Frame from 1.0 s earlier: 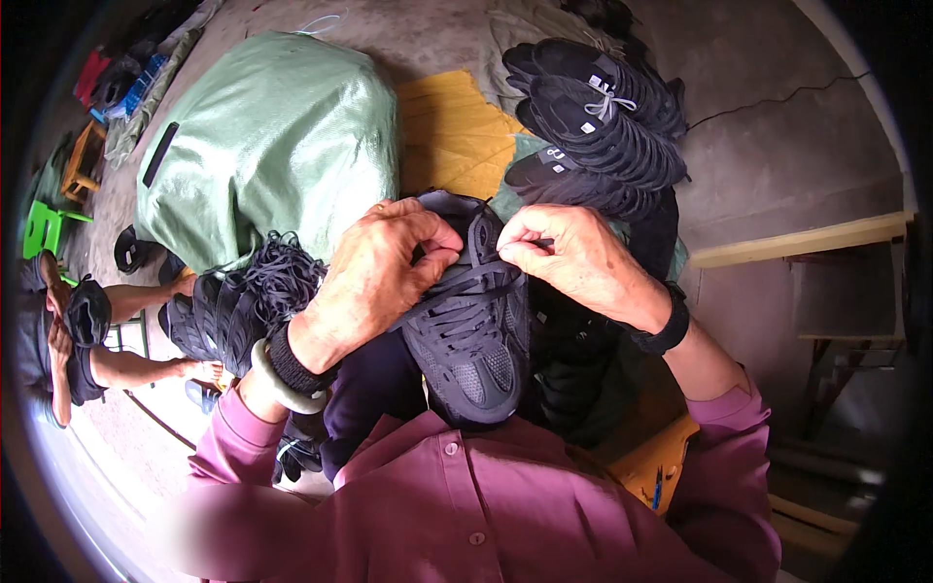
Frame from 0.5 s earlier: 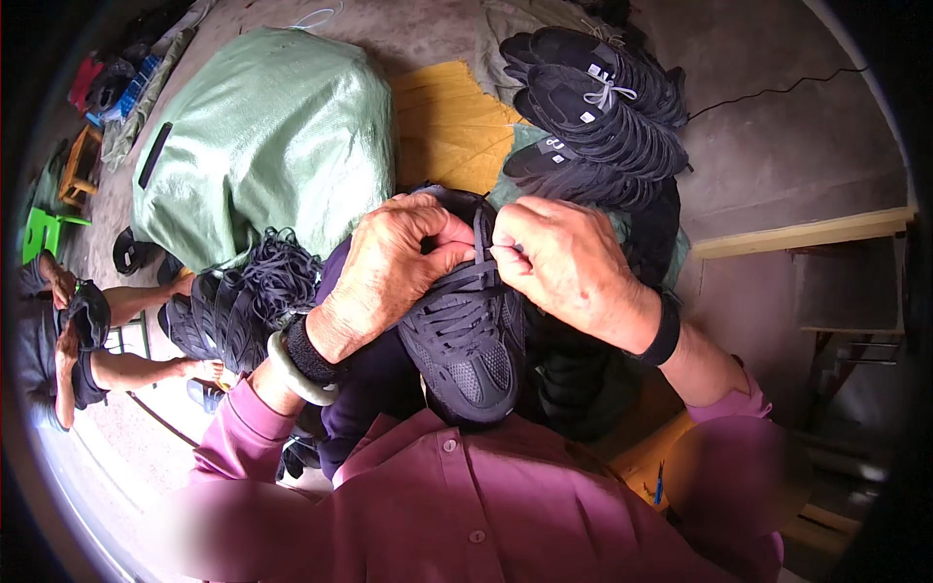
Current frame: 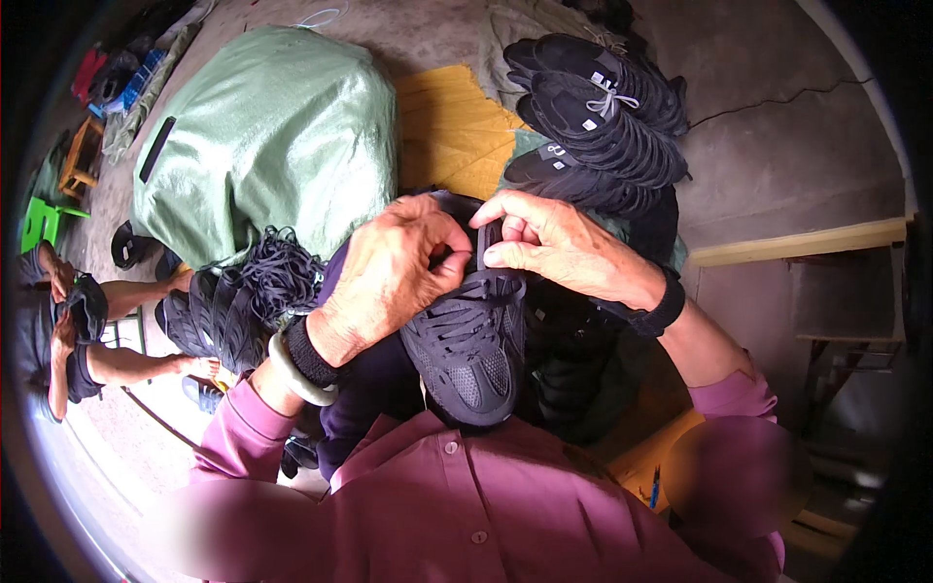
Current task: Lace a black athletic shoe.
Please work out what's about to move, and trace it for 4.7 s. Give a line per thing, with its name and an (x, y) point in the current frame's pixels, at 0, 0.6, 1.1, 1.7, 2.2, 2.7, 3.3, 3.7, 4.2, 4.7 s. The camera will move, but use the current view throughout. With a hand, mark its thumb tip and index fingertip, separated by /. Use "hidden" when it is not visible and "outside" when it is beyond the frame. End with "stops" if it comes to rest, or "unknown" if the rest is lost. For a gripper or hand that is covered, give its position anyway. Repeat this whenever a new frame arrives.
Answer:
black laced shoe upper: (465, 324) (457, 313) (449, 312) (297, 250) (259, 263) (321, 250) hidden hidden hidden hidden
black unlaced shoe upper: hidden hidden hidden (459, 324) (481, 272) (664, 269) (468, 334) (455, 328) (445, 321) (446, 326)
black shoelace: (469, 294) (457, 288) (447, 280) (265, 177) (208, 199) (279, 215) hidden hidden hidden hidden
left hand: (446, 257)/(450, 249) (385, 226)/(386, 216) (398, 224)/(395, 214) (270, 223)/(294, 201) (240, 239)/(260, 218) (268, 219)/(284, 204) (403, 260)/(412, 237) (379, 254)/(407, 240) (395, 238)/(397, 235) (395, 251)/(381, 230)
right hand: (494, 258)/(487, 232) (480, 216)/(488, 214) (472, 188)/(457, 233) (483, 233)/(456, 219) (533, 198)/(510, 176) (746, 221)/(712, 181) (518, 277)/(487, 207) (476, 229)/(452, 196) (451, 215)/(428, 203) (452, 216)/(428, 206)

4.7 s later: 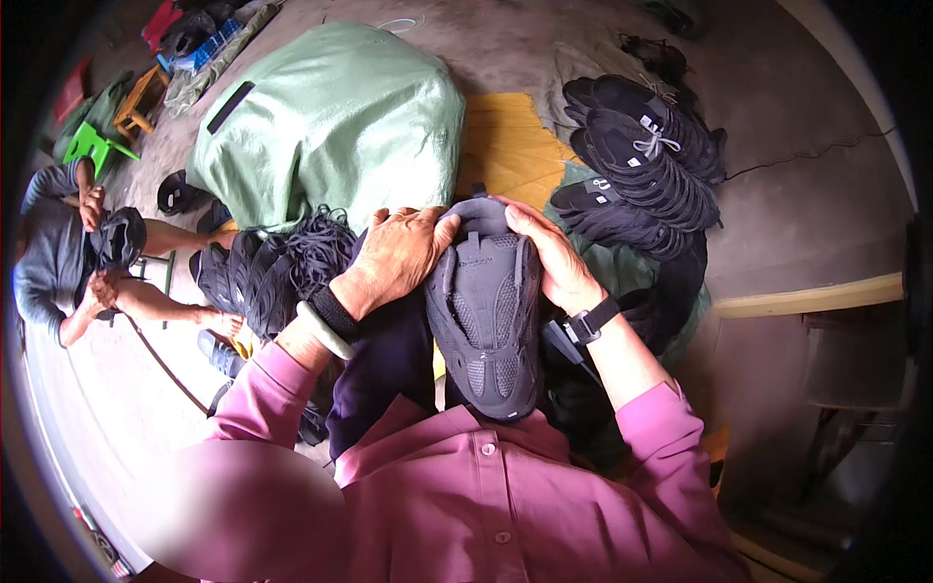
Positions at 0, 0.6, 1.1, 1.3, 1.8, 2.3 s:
left hand: (453, 232)/(441, 214) (492, 253)/(474, 238) (503, 254)/(489, 236) (495, 240)/(482, 227) (346, 267)/(329, 260) (324, 268)/(325, 276)
right hand: (510, 207)/(488, 199) (523, 232)/(528, 195) (482, 304)/(545, 221) (487, 310)/(550, 224) (500, 301)/(559, 228) (503, 300)/(558, 229)

